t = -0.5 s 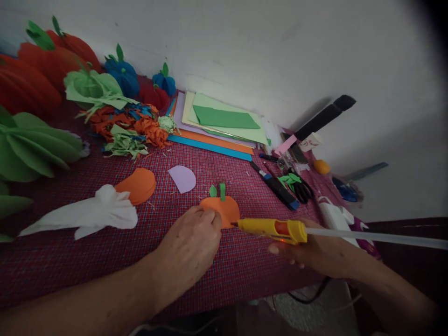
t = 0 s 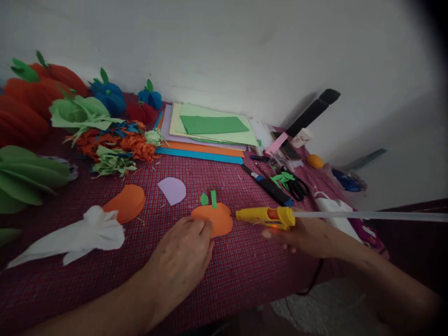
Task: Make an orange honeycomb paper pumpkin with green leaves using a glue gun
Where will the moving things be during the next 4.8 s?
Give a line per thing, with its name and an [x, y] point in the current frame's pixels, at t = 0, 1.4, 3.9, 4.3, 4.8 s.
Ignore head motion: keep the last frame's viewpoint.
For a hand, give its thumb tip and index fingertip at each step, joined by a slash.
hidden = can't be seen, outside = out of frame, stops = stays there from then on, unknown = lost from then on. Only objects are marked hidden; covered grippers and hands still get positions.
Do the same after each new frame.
yellow hot glue gun with glue stick: [272, 217] [260, 209] hidden [264, 207] [257, 204]
left hand: [210, 238]/[210, 235] [208, 239]/[211, 233] [322, 302]/[335, 306] [212, 256]/[221, 238] [214, 251]/[217, 244]
right hand: [263, 231]/[268, 237] [257, 227]/[248, 219] unknown

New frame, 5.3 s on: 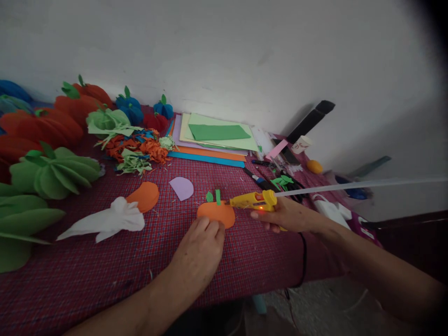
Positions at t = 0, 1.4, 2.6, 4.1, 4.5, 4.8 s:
yellow hot glue gun with glue stick: [258, 201] [267, 219] [270, 217] [272, 219] [294, 216] [285, 204]
left hand: [216, 241]/[221, 234] [216, 235]/[217, 239] [213, 235]/[218, 237] [212, 236]/[219, 234] [210, 239]/[215, 241] [210, 240]/[215, 243]
right hand: [251, 215]/[246, 212] [263, 238]/[263, 238] [268, 234]/[263, 233] [264, 231]/[274, 236] [283, 231]/[283, 233] [275, 223]/[283, 230]

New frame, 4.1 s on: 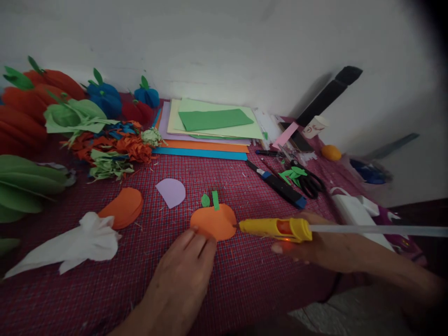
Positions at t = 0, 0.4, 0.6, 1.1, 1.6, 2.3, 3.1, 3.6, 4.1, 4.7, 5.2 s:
yellow hot glue gun with glue stick: [282, 229] [312, 226] [301, 212] [288, 214] [289, 216] [282, 238] [286, 249] [281, 236] [281, 238] [281, 239] [284, 242]
left hand: [207, 251]/[217, 245] [206, 254]/[213, 254] [206, 255]/[213, 258] [208, 253]/[214, 258] [209, 253]/[214, 256] [344, 217]/[325, 192] [377, 221]/[357, 224] [351, 211]/[336, 215] [345, 214]/[335, 220] [339, 211]/[328, 219] [344, 210]/[328, 217]
right hand: [272, 247]/[284, 248] [298, 247]/[296, 246] [288, 238]/[297, 244] [275, 240]/[290, 244] [276, 240]/[285, 241] [274, 260]/[285, 256] unknown

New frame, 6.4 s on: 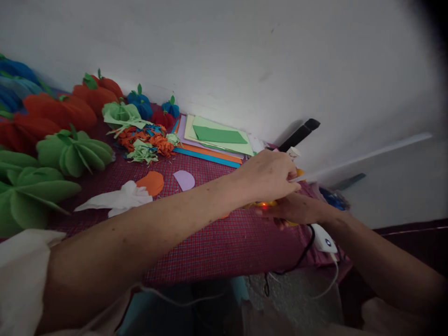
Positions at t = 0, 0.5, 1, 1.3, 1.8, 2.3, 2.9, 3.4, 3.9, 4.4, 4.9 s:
yellow hot glue gun with glue stick: [263, 203] [263, 204] [262, 202] [261, 203] [261, 203] [261, 204] [262, 206] [262, 205] [258, 203] [257, 206] [252, 208]
left hand: [296, 183]/[288, 187] [293, 180]/[289, 189] [296, 181]/[289, 182] [296, 181]/[286, 187] [295, 181]/[285, 189] [294, 181]/[287, 189] [294, 183]/[288, 188] [304, 183]/[291, 186] [223, 193]/[226, 195] [215, 220]/[209, 203] [211, 220]/[205, 206]
right hand: [257, 215]/[266, 219] [257, 214]/[268, 218] [256, 213]/[267, 218] [254, 215]/[267, 219] [254, 213]/[268, 219] [254, 214]/[269, 220] [255, 217]/[270, 222] [255, 216]/[270, 221] [256, 219]/[262, 223] [254, 221]/[258, 224] [248, 223]/[253, 226]

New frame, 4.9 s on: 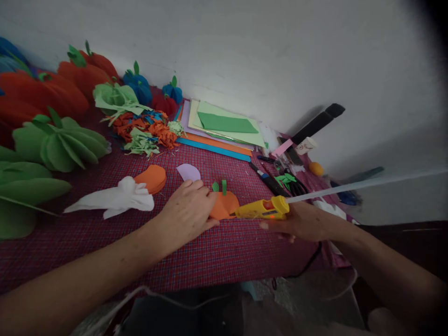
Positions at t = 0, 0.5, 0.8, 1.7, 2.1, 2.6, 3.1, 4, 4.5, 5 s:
yellow hot glue gun with glue stick: [266, 209] [272, 204] [270, 196] [264, 189] [270, 195] [270, 209] [263, 210] [273, 203] [273, 200] [286, 206]
left hand: [219, 221]/[212, 205] [219, 220]/[210, 209] [219, 219]/[211, 209] [219, 218]/[211, 211] [219, 219]/[210, 211] [220, 219]/[210, 211] [219, 219]/[210, 211] [220, 219]/[210, 210] [219, 218]/[210, 210] [311, 195]/[299, 181]
right hand: [263, 228]/[267, 229] [268, 222]/[275, 225] [266, 215]/[272, 218] [258, 206]/[266, 210] [266, 212]/[278, 219] [267, 226]/[271, 229] [260, 230]/[266, 233] [268, 218]/[268, 220] stops

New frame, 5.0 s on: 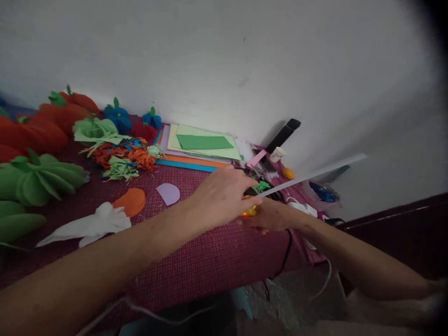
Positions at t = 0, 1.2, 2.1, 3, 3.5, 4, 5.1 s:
yellow hot glue gun with glue stick: [250, 211] [249, 215] [250, 215] [250, 211] [249, 215] [247, 211] [243, 204]
left hand: [260, 199]/[255, 188] [266, 194]/[261, 200] [265, 194]/[266, 198] [264, 192]/[262, 198] [265, 196]/[262, 200] [262, 193]/[259, 198] [256, 185]/[252, 192]
right hand: [240, 221]/[244, 224] [241, 224]/[250, 226] [241, 222]/[253, 225] [239, 220]/[246, 223] [239, 223]/[253, 228] unknown

